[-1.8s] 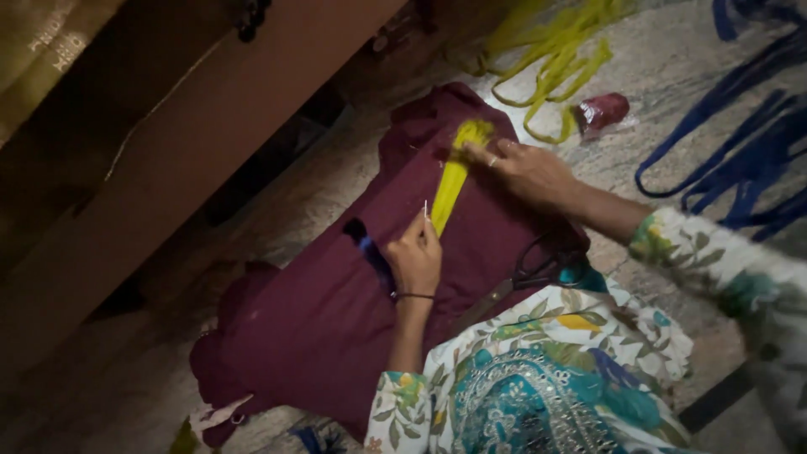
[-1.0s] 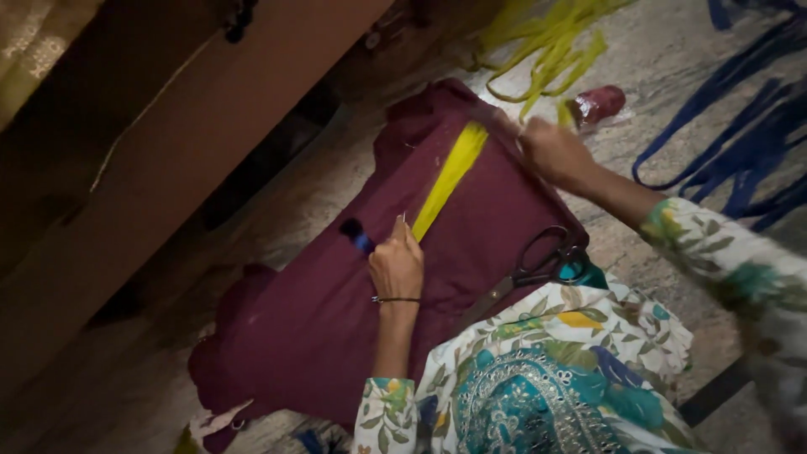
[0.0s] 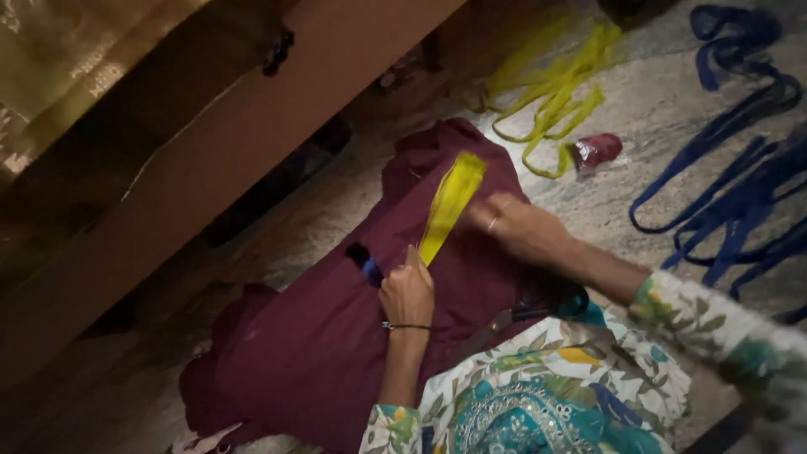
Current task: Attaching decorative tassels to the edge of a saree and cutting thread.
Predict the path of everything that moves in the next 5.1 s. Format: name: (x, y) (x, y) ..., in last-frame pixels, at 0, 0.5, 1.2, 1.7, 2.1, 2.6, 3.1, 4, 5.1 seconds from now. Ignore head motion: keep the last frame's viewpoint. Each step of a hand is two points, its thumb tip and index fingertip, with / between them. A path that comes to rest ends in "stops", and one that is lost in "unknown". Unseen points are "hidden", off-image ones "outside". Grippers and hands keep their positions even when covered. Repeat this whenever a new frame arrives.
yellow silk thread bundle: (448, 209) (447, 213) (450, 216) (459, 219) (487, 162) (496, 162) (467, 204) (456, 220) (453, 220)
brown comb: (469, 217) (514, 151) (507, 146) (557, 159) (578, 156) (592, 170) (499, 186) hidden hidden
left hand: (417, 258)/(410, 247) (416, 263)/(405, 245) (418, 264)/(403, 238) (425, 264)/(406, 242) (475, 117)/(491, 105) (462, 190)/(472, 179) (431, 246)/(438, 235) (418, 260)/(414, 246) (417, 269)/(413, 254)
right hand: (511, 195)/(495, 191) (515, 167)/(517, 167) (510, 174)/(509, 167) (555, 160)/(553, 133) (577, 165)/(575, 164) (587, 174)/(584, 165) (513, 212)/(505, 199) (501, 194)/(498, 192) (501, 184)/(488, 174)

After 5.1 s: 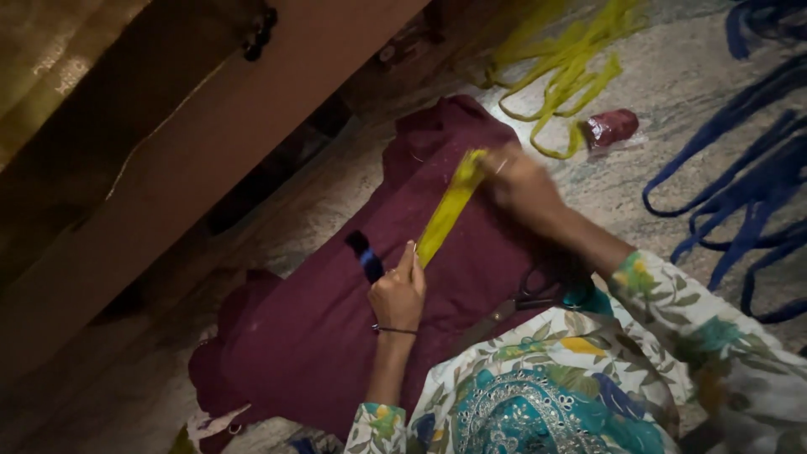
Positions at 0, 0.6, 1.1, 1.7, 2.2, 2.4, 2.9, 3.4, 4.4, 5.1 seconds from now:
yellow silk thread bundle: (450, 208) (454, 191) (544, 69) (454, 194) (450, 204) (450, 203) (447, 202) (445, 205) (442, 204) (408, 167)
brown comb: hidden (591, 110) (635, 135) (476, 196) (479, 197) (504, 173) (478, 191) (448, 224) (596, 132) (454, 301)
left hand: (414, 257)/(410, 243) (430, 230)/(430, 221) outside (422, 228)/(426, 215) (406, 235)/(404, 220) (406, 241)/(403, 230) (407, 244)/(402, 234) (403, 247)/(398, 236) (387, 228)/(379, 222) (340, 139)/(332, 126)
right hand: (499, 171)/(486, 160) (592, 105)/(603, 87) (640, 119)/(634, 124) (507, 215)/(485, 194) (509, 207)/(488, 189) (523, 171)/(520, 163) (500, 205)/(491, 192) (484, 226)/(461, 209) (590, 132)/(580, 138) (345, 121)/(339, 119)

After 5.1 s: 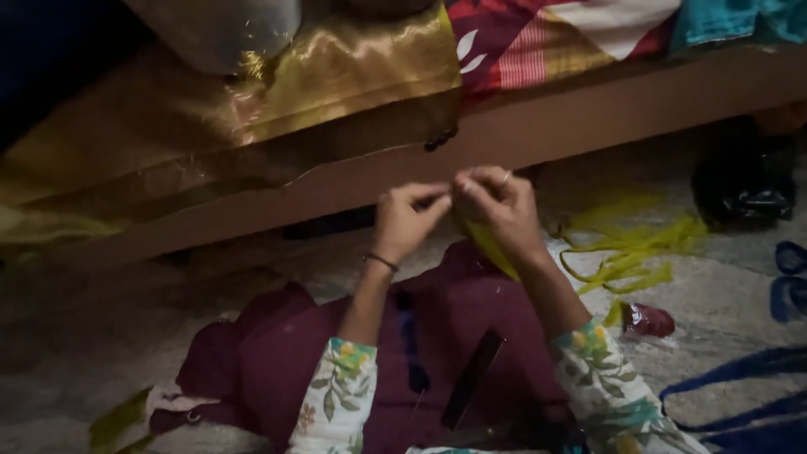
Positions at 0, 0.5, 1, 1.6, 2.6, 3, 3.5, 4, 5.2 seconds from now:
yellow silk thread bundle: (485, 240) (432, 222) (419, 223) (437, 221) (432, 212) (421, 207) (414, 208) (411, 205) (415, 155)
left hand: (446, 199)/(443, 189) (407, 150)/(407, 163) (409, 151)/(414, 159) (408, 153)/(412, 158) (403, 153)/(408, 159) (404, 152)/(403, 167) (395, 134)/(417, 156) (400, 130)/(420, 147) (398, 156)/(420, 144)
right hand: (462, 188)/(457, 185) (427, 180)/(423, 176) (425, 175)/(424, 173) (425, 167)/(423, 165) (423, 169)/(418, 163) (419, 164)/(441, 138) (412, 152)/(420, 123) (410, 157)/(399, 156) (408, 60)/(404, 60)

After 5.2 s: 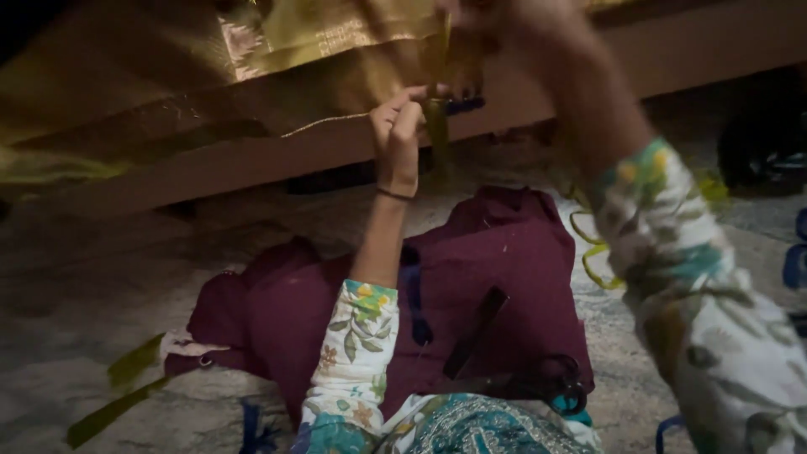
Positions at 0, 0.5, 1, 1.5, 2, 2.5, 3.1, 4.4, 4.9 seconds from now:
yellow silk thread bundle: (439, 101) (450, 72) (460, 46) (455, 184) (432, 134) (431, 136) (437, 151) (449, 143) (442, 162)
brown comb: (475, 332) (475, 332) (475, 332) (475, 332) (475, 332) (475, 332) (485, 322) (516, 132) (499, 285)
gold silk saree: (258, 76) (272, 74) (272, 74) (275, 80) (265, 82) (269, 68) (269, 58) (263, 64) (257, 50)
left hand: (417, 105)/(441, 92) (421, 108)/(450, 97) (446, 112)/(453, 97) (435, 116)/(423, 112) (426, 127)/(411, 140) (423, 106)/(436, 114) (429, 99)/(440, 104) (443, 108)/(451, 108) (446, 117)/(455, 116)

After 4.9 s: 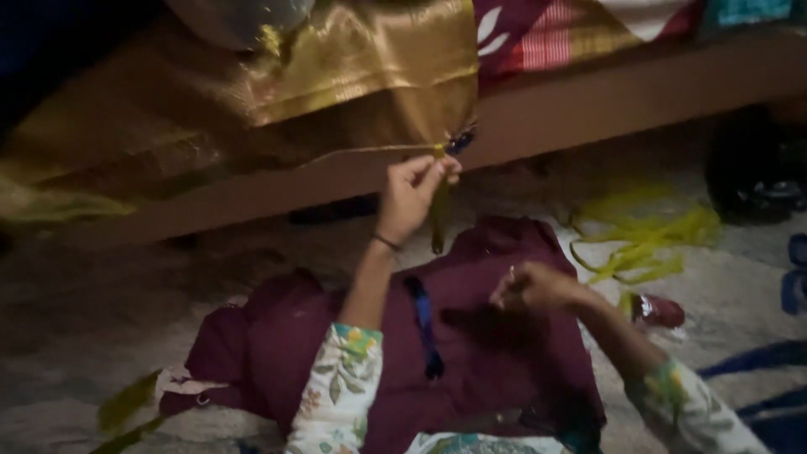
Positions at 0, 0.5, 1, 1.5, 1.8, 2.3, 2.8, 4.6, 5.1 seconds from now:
yellow silk thread bundle: (439, 204) (446, 196) (446, 200) (438, 164) hidden hidden hidden (448, 170) (454, 184)
brown comb: (494, 323) (497, 340) stops
gold silk saree: (271, 107) (280, 117) (269, 118) (264, 114) (270, 122) (273, 123) (272, 118) (292, 104) (294, 100)
thin gold thread: (270, 39) (270, 39) (270, 39) (270, 39) (270, 39) (302, 23) (369, 92) (701, 356) (516, 198)
left hand: (442, 164)/(450, 163) (443, 179)/(448, 177) (443, 164)/(452, 170) (438, 158)/(436, 154) (446, 162)/(448, 163) (443, 161)/(445, 161) (444, 164)/(445, 165) (446, 152)/(443, 148) (448, 146)/(449, 144)
right hand: (503, 292)/(496, 288) (446, 155)/(449, 154) (446, 173)/(432, 173) (475, 123)/(477, 95) (339, 17)/(333, 8) (336, 7)/(336, 17) (422, 116)/(417, 107) (706, 296)/(690, 283) (670, 352)/(652, 362)

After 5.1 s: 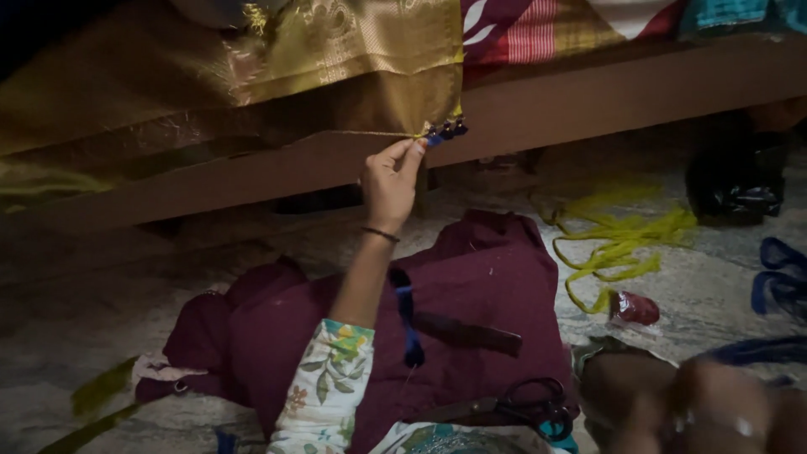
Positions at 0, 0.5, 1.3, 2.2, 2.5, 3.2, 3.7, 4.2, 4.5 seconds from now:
yellow silk thread bundle: (422, 179) (418, 183) (418, 178) (413, 183) (411, 185) (409, 175) (408, 168) hidden hidden
gold silk saree: (252, 88) (246, 91) (249, 91) (248, 94) (251, 98) (249, 93) (240, 96) stops
thin gold thread: (474, 205) (419, 139) (414, 139) (401, 136) (401, 142) (400, 138) (400, 134) (391, 133) hidden
left hand: (417, 141)/(419, 138) (413, 145)/(424, 146) (417, 145)/(423, 144) (407, 149)/(406, 145) (405, 150)/(414, 146) (404, 148)/(407, 145) (403, 145)/(412, 142) (404, 142)/(403, 142) (397, 143)/(399, 138)
right hand: (593, 380)/(581, 385) (432, 141)/(430, 135) (434, 135)/(425, 134) (403, 142)/(399, 134) (412, 151)/(405, 139) (381, 134)/(393, 122) (412, 143)/(403, 136) (396, 122)/(403, 115) (365, 124)/(377, 118)

